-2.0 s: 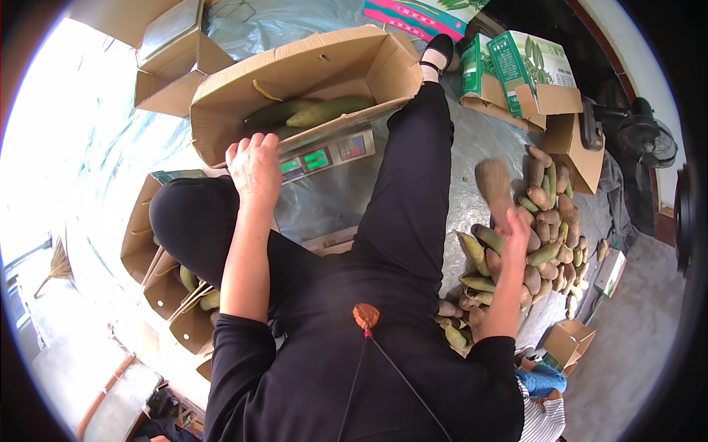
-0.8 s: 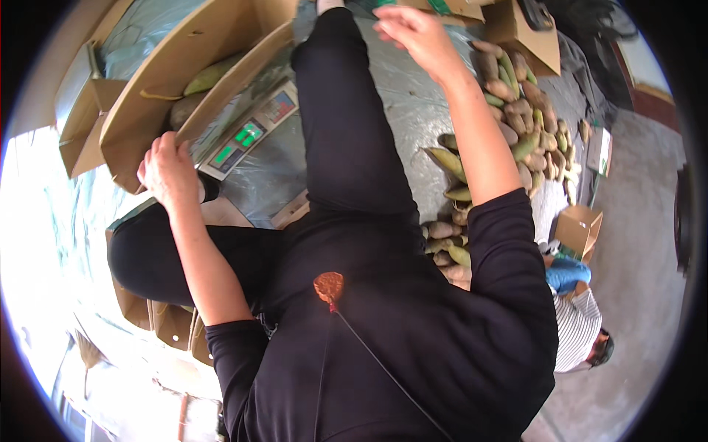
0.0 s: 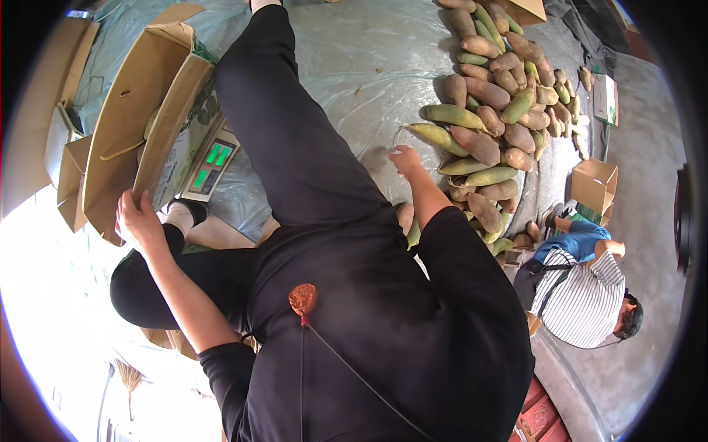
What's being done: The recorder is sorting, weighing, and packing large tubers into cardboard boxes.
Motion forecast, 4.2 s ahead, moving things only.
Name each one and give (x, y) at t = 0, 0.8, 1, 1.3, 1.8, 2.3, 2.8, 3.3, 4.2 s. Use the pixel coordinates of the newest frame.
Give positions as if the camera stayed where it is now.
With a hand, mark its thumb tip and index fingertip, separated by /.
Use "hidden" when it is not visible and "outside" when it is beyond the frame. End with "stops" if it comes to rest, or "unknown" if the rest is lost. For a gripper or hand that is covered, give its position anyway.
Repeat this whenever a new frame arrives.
long yellow-green tuber: (439, 138) (433, 136) (441, 148) (445, 142) (365, 32) (59, 132) hidden hidden hidden
large reddish-brown tuber: (476, 145) (476, 145) (476, 145) (476, 145) (476, 145) (476, 145) (476, 145) (476, 145) (452, 141)
left hand: (142, 194)/(131, 190) (139, 199)/(130, 195) (151, 188)/(140, 183) (150, 191)/(142, 187) (154, 188)/(146, 187) (153, 191)/(146, 189) (150, 188)/(141, 184) (146, 192)/(135, 188) (139, 198)/(129, 196)
right hand: (389, 156)/(397, 147) (407, 141)/(406, 142) (412, 153)/(418, 156) (447, 126)/(445, 127) (451, 26)/(438, 25) unknown

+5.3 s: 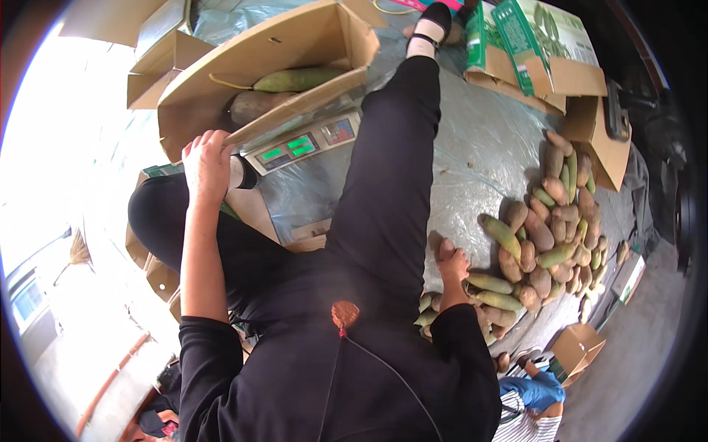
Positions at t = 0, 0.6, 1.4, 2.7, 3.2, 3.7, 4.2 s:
large reddish-brown tuber: (447, 252) (502, 171) (301, 71) stops
left hand: (229, 146)/(228, 137) (234, 147)/(233, 140) (232, 144)/(231, 136) (221, 138)/(216, 121) (213, 135)/(207, 120) (167, 127)/(152, 116) (164, 136)/(164, 145)
right hand: (438, 264)/(458, 252) (494, 173)/(522, 155) (310, 55)/(312, 8) (433, 246)/(434, 242) (435, 241)/(438, 237) (465, 137)/(466, 130) (367, 46)/(387, 39)

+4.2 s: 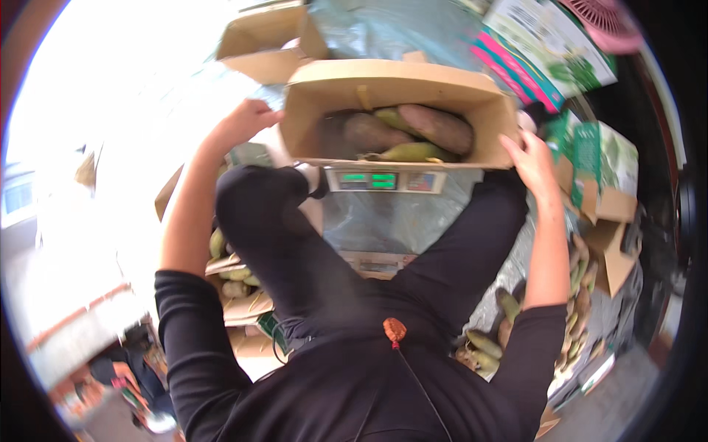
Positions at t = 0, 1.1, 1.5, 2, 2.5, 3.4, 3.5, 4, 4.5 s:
open cardboard box with yellow rope handles: (398, 117) (429, 115) (423, 115) (405, 114) (404, 112) (287, 87) (241, 87) (183, 58) (164, 113)
left hand: (280, 115)/(270, 122) (238, 219)/(242, 215) (241, 219)/(240, 213) (298, 122)/(291, 127) (313, 116)/(294, 122) (208, 103)/(210, 112) (168, 110)/(173, 119) (119, 100)/(127, 102) (119, 154)/(118, 161)
right hand: (504, 141)/(516, 139) (527, 140)/(534, 140) (524, 142)/(532, 139) (512, 143)/(523, 146) (514, 135)/(530, 128) (441, 45)/(462, 60) (383, 14)/(409, 27) outside (200, 55)/(215, 51)

